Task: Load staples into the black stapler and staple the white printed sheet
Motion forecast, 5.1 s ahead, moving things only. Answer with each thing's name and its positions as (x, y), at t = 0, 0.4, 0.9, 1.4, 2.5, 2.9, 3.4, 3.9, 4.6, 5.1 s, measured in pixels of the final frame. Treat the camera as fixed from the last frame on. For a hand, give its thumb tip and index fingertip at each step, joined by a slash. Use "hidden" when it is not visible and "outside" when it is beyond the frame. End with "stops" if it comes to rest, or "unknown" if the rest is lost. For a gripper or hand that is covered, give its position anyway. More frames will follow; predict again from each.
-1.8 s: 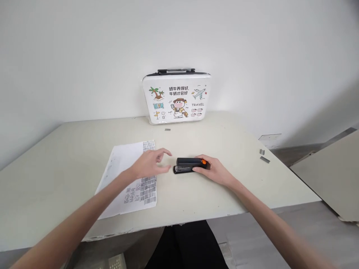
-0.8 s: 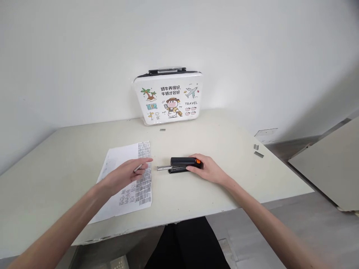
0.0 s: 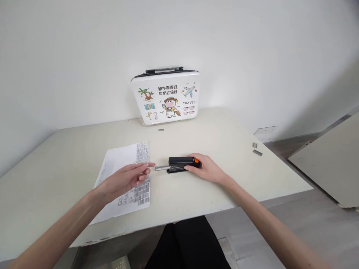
silver staple strip: (143, 173) (158, 168) (159, 167) (160, 167) (160, 169) (159, 168) (161, 167) (161, 167) hidden hidden
left hand: (147, 164)/(155, 165) (155, 166)/(159, 157) (160, 169)/(167, 163) (161, 170)/(167, 164) (162, 171)/(163, 169) (163, 171)/(159, 168) (163, 168)/(160, 167) (163, 168)/(159, 168) (157, 176)/(159, 171) (169, 178)/(166, 176)

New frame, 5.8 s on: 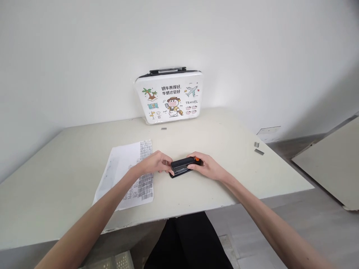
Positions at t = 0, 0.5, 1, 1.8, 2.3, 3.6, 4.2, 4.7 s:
black stapler with orange button: (185, 165) (184, 166) (184, 167) (186, 177) (188, 177) (181, 181) stops
white printed sheet: (126, 173) (128, 175) (129, 188) (137, 178) (139, 176) (146, 173) stops
left hand: (175, 173)/(173, 174) (132, 192)/(136, 174) (125, 223)/(131, 199) (142, 215)/(153, 199) (156, 204)/(162, 187) (182, 197)/(181, 173) (180, 193)/(179, 168) (181, 193)/(180, 169)
right hand: (188, 166)/(187, 162) (188, 167)/(186, 163) (187, 167)/(186, 164) (191, 177)/(189, 174) (192, 179)/(190, 175) (173, 165)/(176, 172) (169, 167)/(167, 169) (170, 169)/(169, 167)

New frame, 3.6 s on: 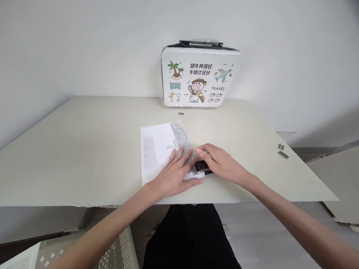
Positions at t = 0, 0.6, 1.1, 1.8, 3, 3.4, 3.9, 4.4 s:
black stapler with orange button: (204, 167) (202, 167) (201, 168) (199, 169) (200, 170) (200, 170) (197, 169) (232, 164)
right hand: (199, 149)/(197, 158) (192, 151)/(186, 153) (193, 153)/(188, 151) (192, 154)/(187, 150) (194, 155)/(187, 150) (193, 154)/(188, 150) (195, 154)/(189, 150) (245, 157)/(239, 165)

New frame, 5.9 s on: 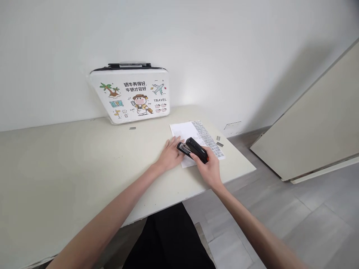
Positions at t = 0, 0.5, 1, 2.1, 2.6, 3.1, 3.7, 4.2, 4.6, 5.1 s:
black stapler with orange button: (193, 150) (153, 157) (126, 160) (132, 159) (120, 161) (127, 154) (132, 153) (104, 143) (85, 147) (83, 142)
silver staple strip: hidden hidden hidden hidden hidden hidden (107, 158) (104, 159) (109, 160) (125, 156)
left hand: (184, 151)/(185, 140) (127, 150)/(132, 151) (114, 148)/(120, 149) (105, 145)/(116, 149) (116, 150)/(125, 152) (115, 150)/(118, 149) (125, 154)/(124, 151) (105, 153)/(108, 157) (105, 154)/(113, 151) (115, 150)/(123, 148)
right hand: (193, 154)/(195, 150) (161, 159)/(164, 154) (143, 153)/(143, 152) (144, 159)/(145, 155) (148, 159)/(137, 164) (150, 155)/(146, 151) (144, 154)/(149, 149) (115, 147)/(121, 141) (111, 140)/(113, 139) (131, 159)/(133, 157)

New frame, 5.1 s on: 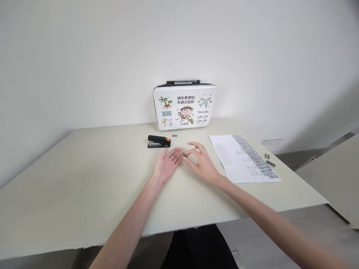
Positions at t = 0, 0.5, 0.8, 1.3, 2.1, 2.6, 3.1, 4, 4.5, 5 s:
white printed sheet: (242, 158) (242, 158) (242, 158) (242, 158) (242, 158) (239, 155) (192, 179) (141, 186) stops
silver staple strip: (185, 155) (279, 164) (277, 165) (282, 168) stops
left hand: (169, 149)/(176, 148) (171, 145)/(171, 140) (164, 142)/(166, 137) (168, 144)/(168, 143) (167, 144)/(167, 146) (171, 143)/(171, 148) (202, 168)/(200, 157) (139, 162)/(139, 154) (125, 162)/(125, 158) (126, 163)/(126, 158)
right hand: (186, 158)/(186, 157) (278, 166)/(280, 167) (280, 167)/(281, 167) (241, 182)/(237, 185) (249, 174)/(245, 177) (241, 177)/(241, 165) (195, 207)/(193, 189) (205, 156)/(204, 150) (206, 157)/(205, 151) (207, 157)/(205, 151)

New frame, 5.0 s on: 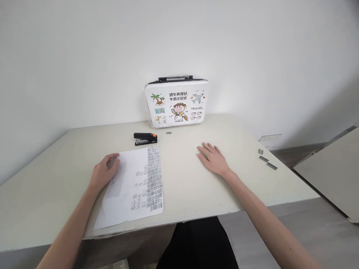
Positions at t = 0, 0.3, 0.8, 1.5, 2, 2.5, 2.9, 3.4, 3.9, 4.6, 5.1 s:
black stapler with orange button: (145, 138) (145, 138) (145, 138) (148, 137) (187, 150) (200, 160) stops
short silver staple strip: (169, 133) (169, 133) (169, 133) (169, 133) (169, 133) (169, 133) (169, 133) (170, 130) (171, 137) (183, 159) (187, 162)
left hand: (119, 161)/(119, 157) (119, 161)/(119, 156) (119, 162)/(119, 157) (146, 137)/(144, 134) (183, 153)/(180, 148) (195, 167)/(191, 158) (190, 166)/(184, 166) (170, 138)/(170, 134) (171, 139)/(171, 139) (179, 160)/(183, 157) (183, 162)/(184, 163)
right hand: (199, 154)/(198, 148) (199, 154)/(199, 148) (200, 154)/(199, 149) (200, 154)/(198, 149) (211, 142)/(202, 146) (207, 146)/(202, 148) (206, 146)/(201, 155) stops

